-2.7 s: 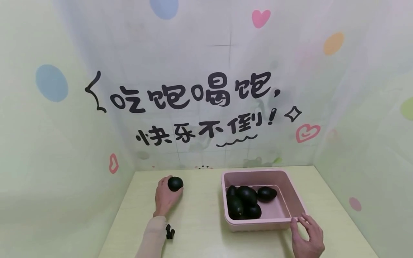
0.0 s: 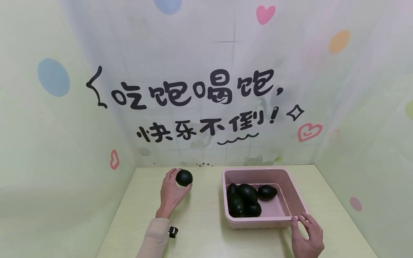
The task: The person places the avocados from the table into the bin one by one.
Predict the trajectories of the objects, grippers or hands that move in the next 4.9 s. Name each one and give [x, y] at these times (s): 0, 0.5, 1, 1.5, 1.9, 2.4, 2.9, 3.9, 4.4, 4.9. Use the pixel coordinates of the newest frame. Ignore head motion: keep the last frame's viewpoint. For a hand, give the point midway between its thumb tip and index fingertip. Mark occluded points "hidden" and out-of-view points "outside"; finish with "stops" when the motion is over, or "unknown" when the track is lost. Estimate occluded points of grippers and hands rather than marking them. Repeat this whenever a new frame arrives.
dark green avocado: [184, 178] [187, 177] [189, 176] [192, 176] [200, 174] [205, 173] [213, 174] [226, 172] [232, 175] [238, 179]
left hand: [181, 177] [184, 176] [186, 175] [190, 174] [197, 173] [202, 172] [210, 173] [223, 171] [230, 174] [236, 177]

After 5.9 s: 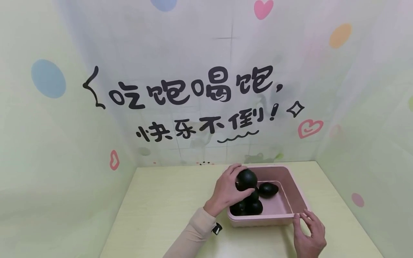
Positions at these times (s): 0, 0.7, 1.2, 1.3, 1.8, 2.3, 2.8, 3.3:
dark green avocado: [247, 180] [259, 205] stops
left hand: [245, 178] [241, 177] [235, 177] [235, 177] [231, 179] [223, 182] [215, 187] [205, 194]

